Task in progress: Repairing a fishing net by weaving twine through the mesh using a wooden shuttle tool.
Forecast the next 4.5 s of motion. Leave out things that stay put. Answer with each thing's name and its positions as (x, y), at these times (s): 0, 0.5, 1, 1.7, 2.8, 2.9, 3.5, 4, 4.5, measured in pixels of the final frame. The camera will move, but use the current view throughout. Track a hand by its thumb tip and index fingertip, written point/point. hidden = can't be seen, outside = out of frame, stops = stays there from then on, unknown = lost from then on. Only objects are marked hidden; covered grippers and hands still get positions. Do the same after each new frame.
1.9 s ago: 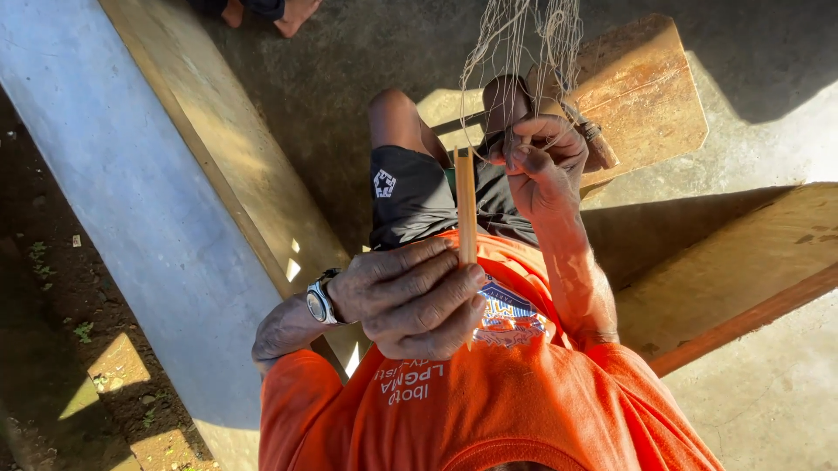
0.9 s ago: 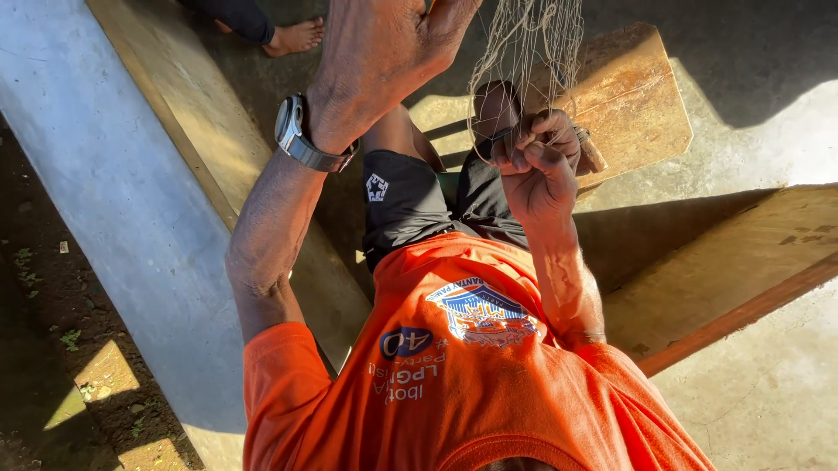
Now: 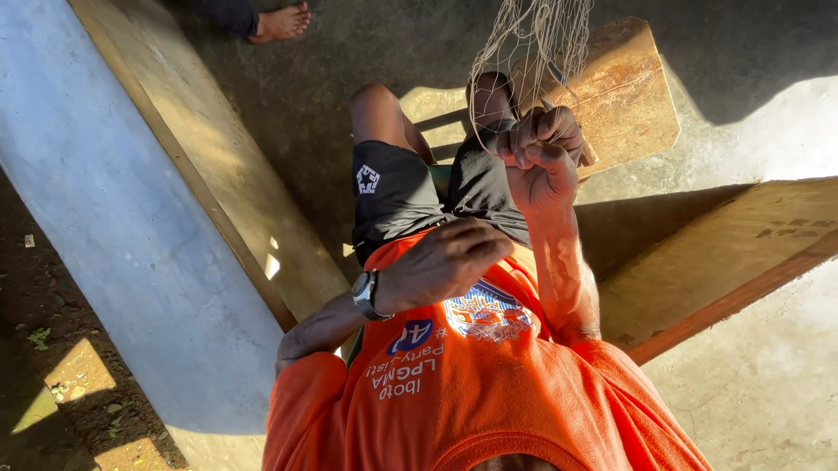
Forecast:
wooden netting shuttle: (518, 220) (539, 304) (494, 223) (476, 154) (566, 139) (557, 186) (389, 161) (475, 44) (451, 58)
twine fishing net: (534, 52) (555, 41) outside outside (551, 30) (551, 32) (565, 32) (561, 20) outside
left hand: (497, 250)/(509, 251) (543, 308)/(569, 298) (499, 225)/(515, 208) (476, 168)/(486, 142) (554, 134)/(579, 132) (568, 233)/(576, 235) (451, 184)/(467, 185) (487, 56)/(482, 27) (482, 59)/(497, 59)
right hand: (530, 143)/(547, 132) (522, 156)/(551, 132) (595, 111)/(591, 115) (615, 117)/(601, 117) (565, 115)/(555, 115) (563, 124)/(549, 118) (531, 140)/(550, 116) (562, 128)/(549, 121) (548, 130)/(528, 118)

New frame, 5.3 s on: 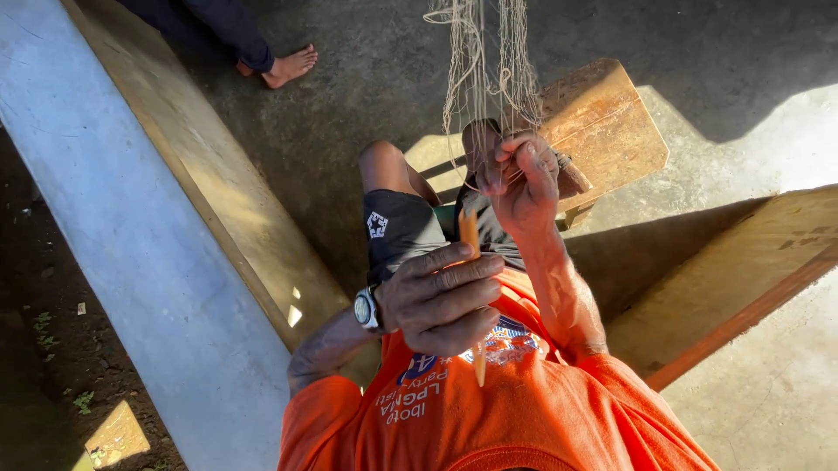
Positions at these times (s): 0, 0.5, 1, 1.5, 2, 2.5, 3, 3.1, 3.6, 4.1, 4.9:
wooden netting shuttle: (473, 290) (539, 312) (593, 330) (535, 164) (482, 273) (356, 233) (480, 302) (486, 305) (557, 307) (512, 172) (436, 217)
twine fishing net: (490, 65) (548, 66) (603, 58) (568, 60) (533, 61) (547, 65) (546, 82) (542, 85) (569, 75) (554, 76) (512, 77)
left hand: (490, 324)/(499, 320) (508, 361)/(533, 357) (593, 338)/(607, 340) (535, 165)/(544, 163) (485, 318)/(506, 289) (406, 226)/(424, 232) (496, 294)/(505, 298) (508, 300)/(524, 296) (551, 310)/(580, 291) (516, 174)/(530, 166) (436, 230)/(444, 200)
right hand: (532, 151)/(511, 148) (558, 151)/(563, 137) (639, 152)/(623, 146) (608, 154)/(594, 155) (560, 154)/(548, 153) (575, 156)/(570, 152) (574, 163)/(570, 165) (569, 177)/(567, 178) (599, 167)/(577, 171) (600, 167)/(576, 182) (531, 176)/(519, 173)

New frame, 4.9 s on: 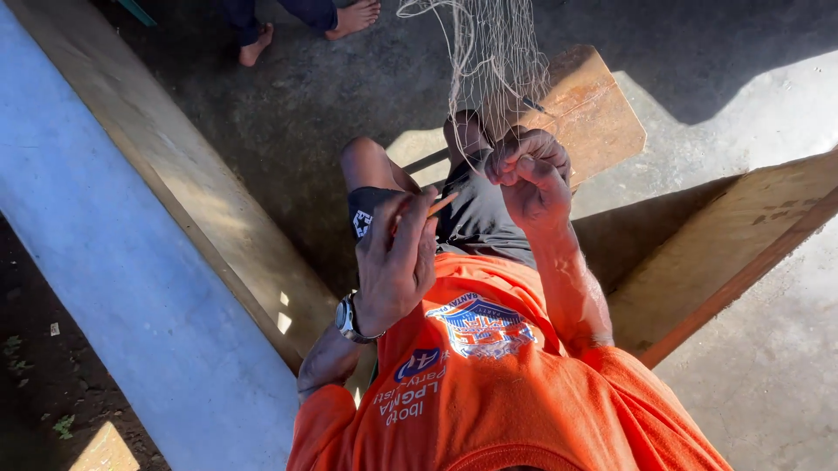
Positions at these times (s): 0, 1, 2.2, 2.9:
wooden netting shuttle: (429, 209) (509, 176) (454, 311) (426, 10)
twine fishing net: (498, 63) (550, 62) (517, 61) (565, 45)
left hand: (430, 223)/(437, 191) (502, 198)/(517, 165) (477, 313)/(482, 319) (468, 28)/(504, 26)
right hand: (521, 164)/(508, 161) (590, 151)/(561, 166) (564, 137)/(539, 137) (548, 151)/(550, 142)

